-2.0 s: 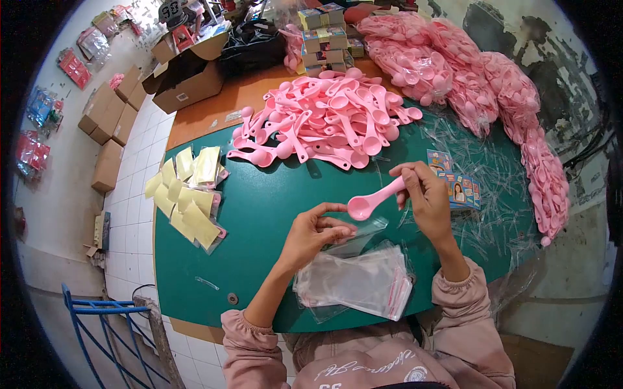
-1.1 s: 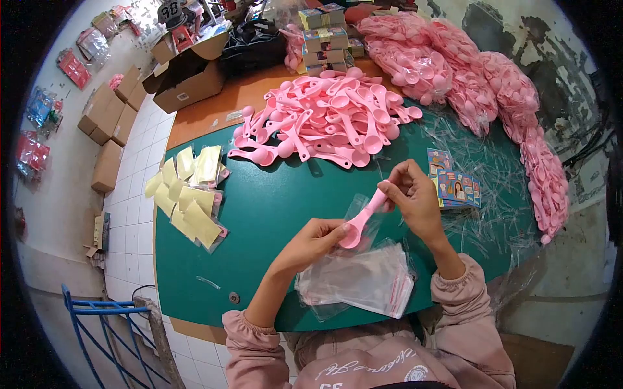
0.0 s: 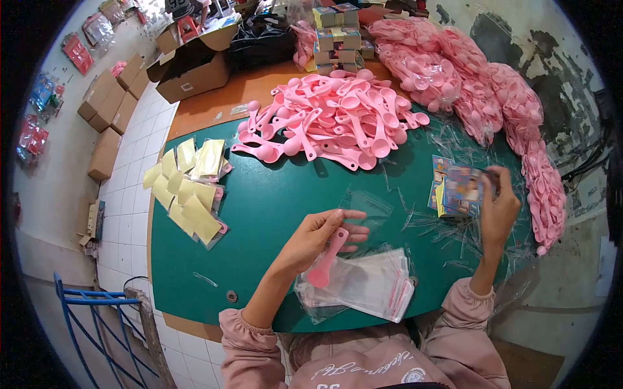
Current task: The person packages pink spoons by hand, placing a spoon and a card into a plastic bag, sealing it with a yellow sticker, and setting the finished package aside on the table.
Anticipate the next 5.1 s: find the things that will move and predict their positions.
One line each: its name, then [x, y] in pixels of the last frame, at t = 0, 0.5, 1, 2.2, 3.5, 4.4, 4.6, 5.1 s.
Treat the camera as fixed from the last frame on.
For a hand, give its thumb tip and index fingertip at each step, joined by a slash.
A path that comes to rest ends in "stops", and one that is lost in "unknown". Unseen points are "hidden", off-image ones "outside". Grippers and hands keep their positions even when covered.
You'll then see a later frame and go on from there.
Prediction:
pink plastic spoon: [328, 259] [329, 267] [329, 273] hidden [355, 222] stops
clear plastic bag: [339, 244] [338, 263] [339, 270] [357, 190] [340, 204] [336, 207] [335, 202] [342, 198]
printed card with yellow back: [465, 188] [373, 237] [354, 261] [354, 185] [339, 198] [334, 200] [335, 195] [341, 194]
left hand: [340, 209]/[360, 215] [351, 226]/[364, 230] [358, 236]/[351, 202] [342, 229]/[326, 196] [332, 235]/[328, 207] [334, 232]/[356, 223] [327, 231]/[346, 224] [339, 238]/[329, 222]
right hand: [485, 179]/[490, 171] [380, 219]/[384, 205] [376, 242]/[365, 234] [376, 211]/[376, 192] [348, 251]/[349, 243] [447, 173]/[450, 151] [357, 234]/[361, 221] [364, 221]/[366, 220]

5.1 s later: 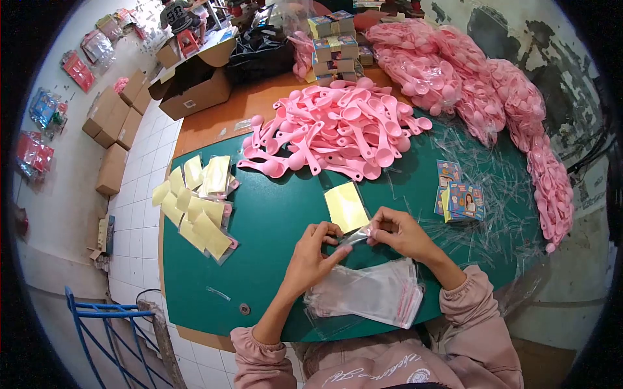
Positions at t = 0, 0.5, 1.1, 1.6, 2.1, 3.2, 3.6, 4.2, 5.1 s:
clear plastic bag: [348, 211] [347, 212] [343, 215] [196, 222] stops
printed card with yellow back: [347, 207] [346, 208] [342, 211] [193, 223] stops
pink plastic spoon: hidden hidden hidden hidden [405, 205] [397, 220] [389, 235] [379, 251] [347, 281]
clear plastic bag: hidden hidden hidden hidden [375, 260] [355, 248] [363, 254] [360, 260] [352, 272]
printed card with yellow back: hidden hidden hidden [472, 206] [472, 206] [472, 206] [472, 206] [472, 206] [433, 208]
left hand: [346, 250]/[337, 234] [346, 241]/[338, 237] [342, 241]/[336, 224] [363, 283]/[361, 259] [372, 259]/[370, 248] [362, 236]/[363, 224] [370, 242]/[377, 227] [372, 249]/[380, 255] [364, 237]/[379, 238]
right hand: [370, 232]/[372, 230] [367, 229]/[370, 230] [368, 227]/[364, 213] [377, 153]/[381, 145] [420, 187]/[423, 179] [424, 200]/[431, 194] [404, 211]/[410, 198] [390, 225]/[397, 213] [454, 203]/[454, 197]

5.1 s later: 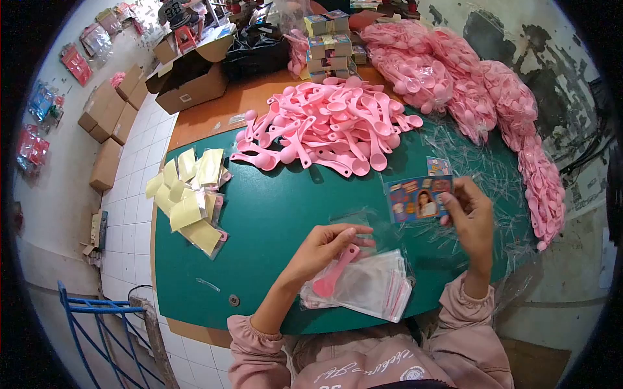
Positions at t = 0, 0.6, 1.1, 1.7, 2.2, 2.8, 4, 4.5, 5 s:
pink plastic spoon: [336, 271] [336, 274] [334, 275] [342, 280] [345, 275] [362, 251] hidden [359, 231] [360, 231]
clear plastic bag: [341, 263] [341, 266] [340, 267] [350, 269] [354, 257] [367, 240] [342, 210] [345, 214] [346, 213]
printed card with yellow back: [421, 199] [392, 233] [393, 238] [365, 254] [364, 247] [364, 237] [341, 203] stops
left hand: [352, 227]/[368, 229] [355, 234]/[362, 243] [356, 233]/[367, 239] [354, 264]/[358, 220] [350, 254]/[350, 249] [344, 255]/[344, 226] [332, 250]/[325, 218] [341, 250]/[333, 216] [336, 245]/[356, 243]
right hand: [442, 195]/[442, 189] [414, 225]/[415, 220] [413, 233]/[418, 229] [379, 242]/[382, 240] [479, 164]/[482, 153] [382, 236]/[378, 225] [349, 261]/[348, 249] [354, 274]/[354, 264] [463, 204]/[461, 177]

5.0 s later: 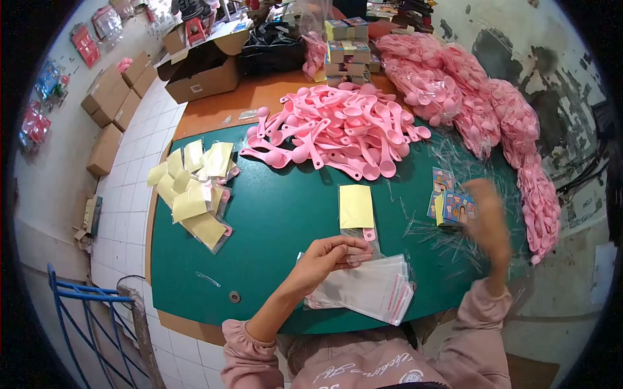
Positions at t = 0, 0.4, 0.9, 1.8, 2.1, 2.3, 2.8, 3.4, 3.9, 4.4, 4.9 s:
clear plastic bag: [357, 215] [366, 217] [362, 221] [203, 206] hidden hidden hidden hidden hidden hidden hidden
printed card with yellow back: [356, 207] [366, 208] [361, 216] [201, 204] hidden hidden hidden hidden hidden hidden hidden
pink plastic spoon: hidden hidden hidden hidden hidden hidden hidden hidden [384, 212] [407, 211] [404, 213]
clear plastic bag: [371, 224] [371, 224] [371, 224] [371, 224] [371, 224] [371, 224] [371, 224] [371, 224] [371, 224] [383, 244] [400, 239]
pile of yellow-backed spoon packages: [194, 188] [194, 188] [194, 188] [194, 188] [189, 177] [182, 169] [186, 156] [202, 152] stops
heap of loose pink spoons: [339, 128] [339, 128] [339, 128] [339, 128] [339, 128] [339, 128] [339, 128] [362, 137] [372, 142] stops
left hand: [346, 246]/[364, 245] [344, 247]/[350, 234] [351, 252]/[345, 245] [228, 230]/[210, 204] [237, 209]/[224, 184] [207, 197]/[196, 179] [228, 156]/[224, 140] [334, 142]/[314, 123] [353, 218]/[336, 194] [356, 245]/[357, 236] [367, 260]/[363, 261]
right hand: [467, 213]/[466, 188] [383, 243]/[387, 234] [379, 240]/[382, 239] [441, 214]/[440, 206] [428, 232]/[427, 225] [428, 238]/[427, 232] [435, 241]/[433, 235] [424, 241]/[423, 234] [386, 226]/[382, 216] [425, 195]/[416, 192] [432, 193]/[424, 189]

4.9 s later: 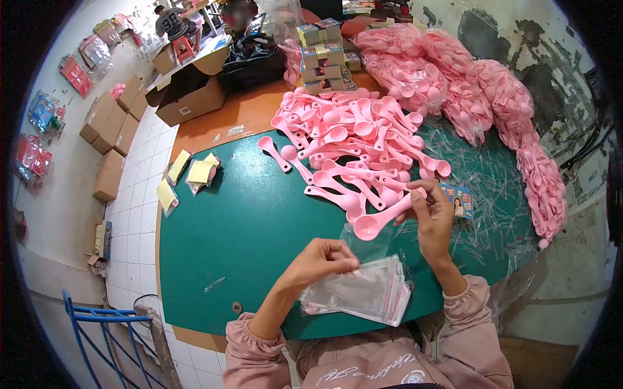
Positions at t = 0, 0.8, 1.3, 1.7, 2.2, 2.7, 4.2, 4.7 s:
pink plastic spoon: [387, 215] [384, 228] [385, 228] [369, 252] [338, 275] [340, 282] [353, 284] [358, 293]
clear plastic bag: [362, 249] [356, 260] [366, 255] [358, 261] [348, 264] [352, 270] [361, 273] [351, 255]
printed card with yellow back: [458, 200] [458, 200] [458, 200] [458, 200] [458, 200] [423, 218] [356, 272] [348, 246]
left hand: [356, 264]/[353, 265] [359, 256]/[360, 261] [363, 254]/[370, 255] [364, 247]/[376, 245] [345, 234]/[364, 240] [360, 246]/[375, 256] [339, 296]/[354, 243] [345, 279]/[324, 238]
right hand: [414, 192]/[407, 187] [405, 203]/[400, 195] [404, 206]/[410, 195] [381, 223]/[389, 212] [441, 206]/[444, 190] [445, 214]/[449, 207] [381, 273]/[386, 267] [379, 289]/[366, 270]

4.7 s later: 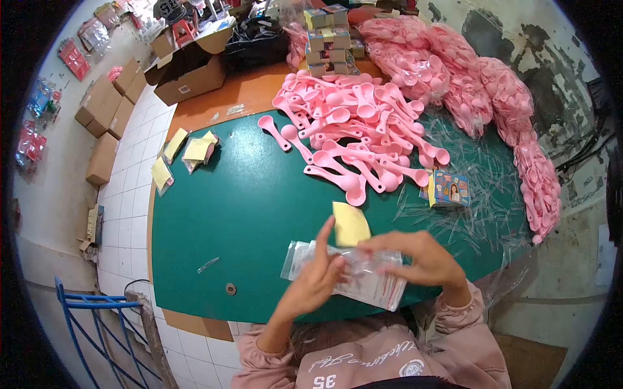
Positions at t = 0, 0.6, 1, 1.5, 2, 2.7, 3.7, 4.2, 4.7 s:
pink plastic spoon: [358, 274] [363, 285] [361, 270] [360, 272] [359, 273] [357, 264] [368, 261] [366, 262] [347, 258]
clear plastic bag: [352, 235] [347, 266] [357, 251] [352, 256] [353, 253] [351, 241] [354, 235] [351, 237] [334, 232]
printed card with yellow back: [350, 225] [343, 258] [356, 241] [350, 248] [350, 244] [350, 232] [352, 227] [350, 231] [333, 227]
left hand: [345, 259]/[325, 217] [360, 306]/[337, 257] [352, 309]/[334, 271] [335, 307]/[329, 286] [339, 301]/[331, 277] [343, 285]/[351, 279] [351, 278]/[349, 273] [348, 278]/[343, 275] [329, 270]/[319, 241]
right hand: [381, 269]/[368, 250] [359, 260]/[356, 234] [370, 243]/[370, 219] [360, 288]/[357, 273] [351, 311]/[353, 302] [508, 193]/[512, 188] [379, 272]/[377, 264] [375, 259]/[385, 256] [380, 253]/[378, 236]

